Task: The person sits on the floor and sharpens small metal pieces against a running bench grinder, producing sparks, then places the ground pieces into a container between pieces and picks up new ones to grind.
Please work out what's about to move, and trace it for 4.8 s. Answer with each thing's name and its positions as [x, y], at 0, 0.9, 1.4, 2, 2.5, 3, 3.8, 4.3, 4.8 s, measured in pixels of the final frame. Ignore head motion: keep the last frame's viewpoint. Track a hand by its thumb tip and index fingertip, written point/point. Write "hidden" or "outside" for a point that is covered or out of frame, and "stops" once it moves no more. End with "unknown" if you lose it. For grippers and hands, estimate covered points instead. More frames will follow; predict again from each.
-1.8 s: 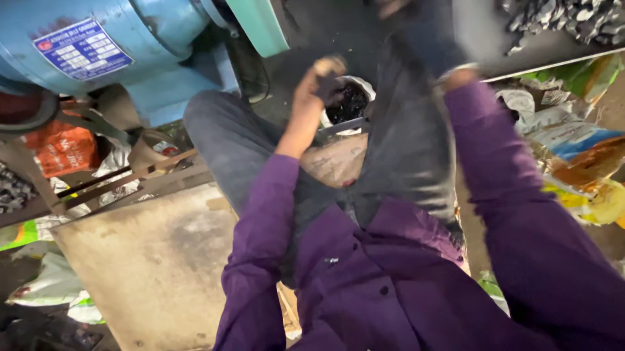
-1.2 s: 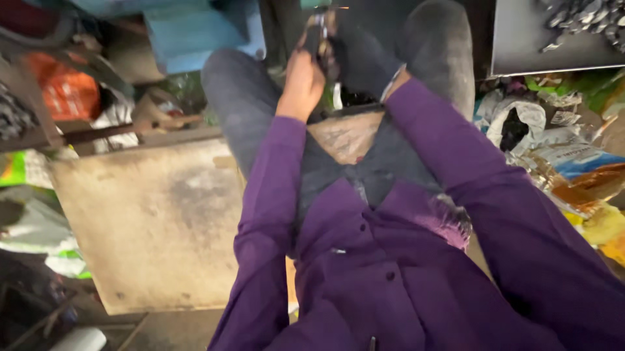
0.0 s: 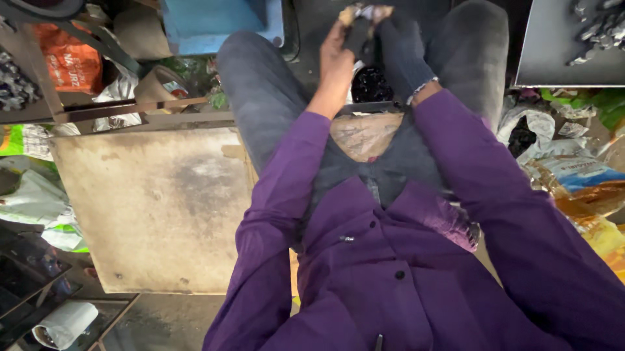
small metal piece: [366, 12] [355, 12] [359, 26] hidden hidden hidden hidden hidden hidden
left hand: [360, 33]/[360, 3] [352, 32]/[356, 4] [351, 52]/[356, 20] [358, 39]/[365, 26] [337, 22]/[348, 15] [345, 25]/[352, 11] [351, 32]/[352, 7] [355, 21]/outside [346, 19]/[351, 5]
right hand: [375, 8]/[369, 17] [361, 31]/[361, 34] [382, 31]/[379, 19] [401, 25]/[415, 11] [359, 22]/[351, 29] [363, 31]/[357, 31] [366, 27]/[364, 36] [370, 7]/[366, 2] [359, 28]/[356, 33]

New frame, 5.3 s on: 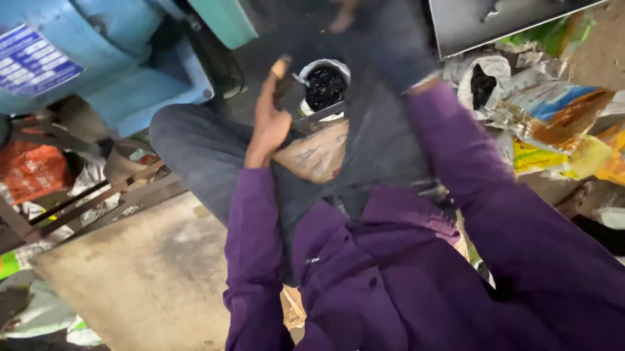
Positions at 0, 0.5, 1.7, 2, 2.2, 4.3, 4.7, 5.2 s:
small metal piece: hidden hidden [263, 49] [266, 58] [277, 30] hidden hidden hidden
small metal piece: hidden hidden hidden hidden hidden hidden outside [262, 65]
left hand: [301, 95]/[289, 68] [309, 88]/[302, 50] [268, 63]/[262, 44] [258, 56]/[255, 42] [273, 54]/[266, 31] [300, 101]/[297, 66] [287, 74]/[287, 41] [258, 64]/[261, 50]
right hand: [351, 42]/[357, 31] [341, 0]/outside [271, 62]/[270, 57] [275, 54]/[271, 58] [286, 27]/[288, 37] unknown

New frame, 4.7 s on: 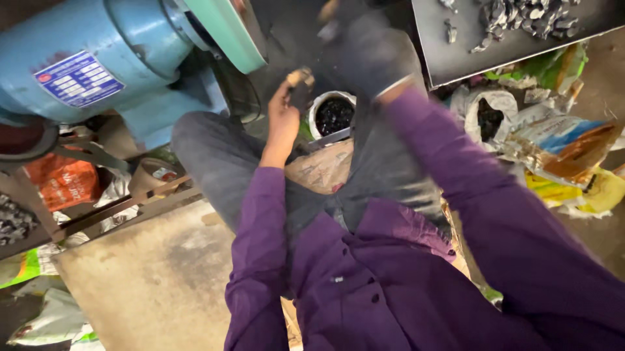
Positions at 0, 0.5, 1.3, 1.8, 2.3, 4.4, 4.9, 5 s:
small metal piece: [329, 31] [273, 90] [281, 103] [286, 72] hidden hidden hidden hidden
left hand: [296, 100]/[297, 72] [270, 90]/[273, 78] [272, 86]/[271, 76] [287, 83]/[279, 63] [281, 78]/[281, 62] [311, 138]/[309, 105] stops
right hand: [337, 45]/[342, 36] [288, 94]/[284, 99] [289, 98]/[282, 97] [296, 72]/[300, 80] [298, 59]/[298, 64] unknown

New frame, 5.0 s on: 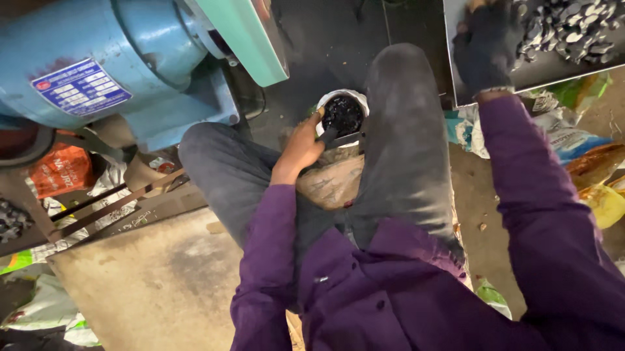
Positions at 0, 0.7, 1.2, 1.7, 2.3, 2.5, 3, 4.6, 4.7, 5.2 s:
small metal piece: hidden [286, 112] [289, 100] [293, 75] [304, 70] [305, 72] hidden hidden hidden hidden
small metal piece: hidden hidden hidden hidden hidden hidden hidden hidden [308, 97] [290, 89]
left hand: [319, 140]/[320, 110] [275, 108]/[268, 93] [283, 98]/[287, 89] [288, 83]/[294, 71] [302, 88]/[299, 64] [303, 91]/[295, 66] [292, 90]/[290, 68] [310, 109]/[308, 79] [299, 103]/[296, 82] [285, 95]/[295, 86]
right hand: [466, 23]/[474, 13] [289, 121]/[286, 105] [296, 113]/[289, 120] [298, 74]/[295, 86] [310, 73]/[306, 74] [313, 73]/[312, 73] [311, 71]/[309, 75] [354, 51]/[361, 25] [313, 77]/[324, 49] [300, 93]/[296, 103]

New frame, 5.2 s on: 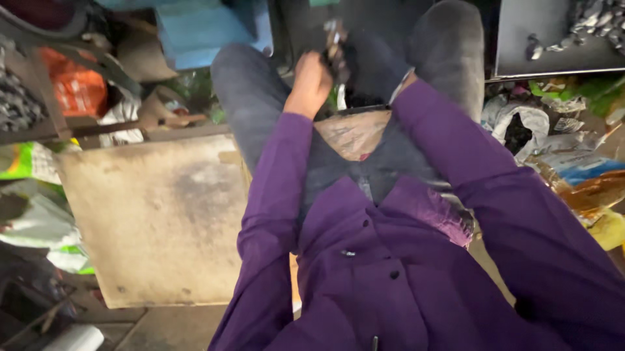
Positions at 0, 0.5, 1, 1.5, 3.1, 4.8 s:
small metal piece: [332, 27] [332, 20] [348, 12] [338, 35] hidden hidden
left hand: [324, 35]/[336, 28] [332, 37]/[334, 21] [346, 35]/[347, 7] [325, 34]/[330, 23] [351, 67]/[358, 43] [345, 45]/[344, 4]
right hand: [341, 32]/[335, 41] [347, 22]/[347, 26] [358, 7]/[353, 14] [335, 33]/[333, 24] outside [363, 9]/[366, 14]

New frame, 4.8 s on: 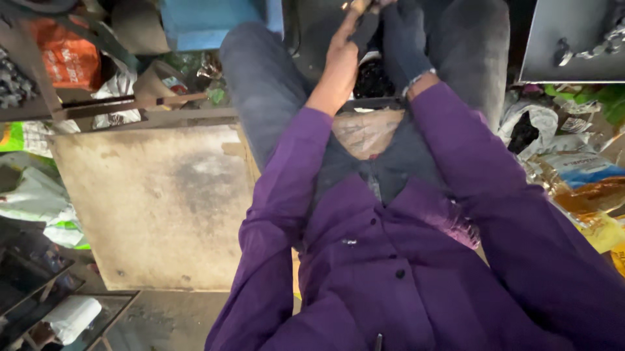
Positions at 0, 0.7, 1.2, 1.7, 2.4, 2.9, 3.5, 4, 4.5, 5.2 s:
small metal piece: [375, 4] [371, 4] [354, 2] hidden hidden hidden hidden hidden hidden hidden
small metal piece: hidden hidden hidden hidden [342, 44] [355, 17] [355, 24] [354, 31] hidden hidden
left hand: [361, 35]/outside [358, 23]/outside [343, 26]/outside [357, 86]/[363, 51] [331, 24]/[338, 13] [347, 18]/outside [361, 23]/outside [340, 26]/[343, 5] [356, 33]/[357, 3] [339, 62]/[344, 31]
right hand: outside/[387, 1] outside/[374, 2] [356, 18]/[366, 30] [558, 33]/[578, 21] [349, 49]/[341, 58] [357, 10]/[352, 25] unknown

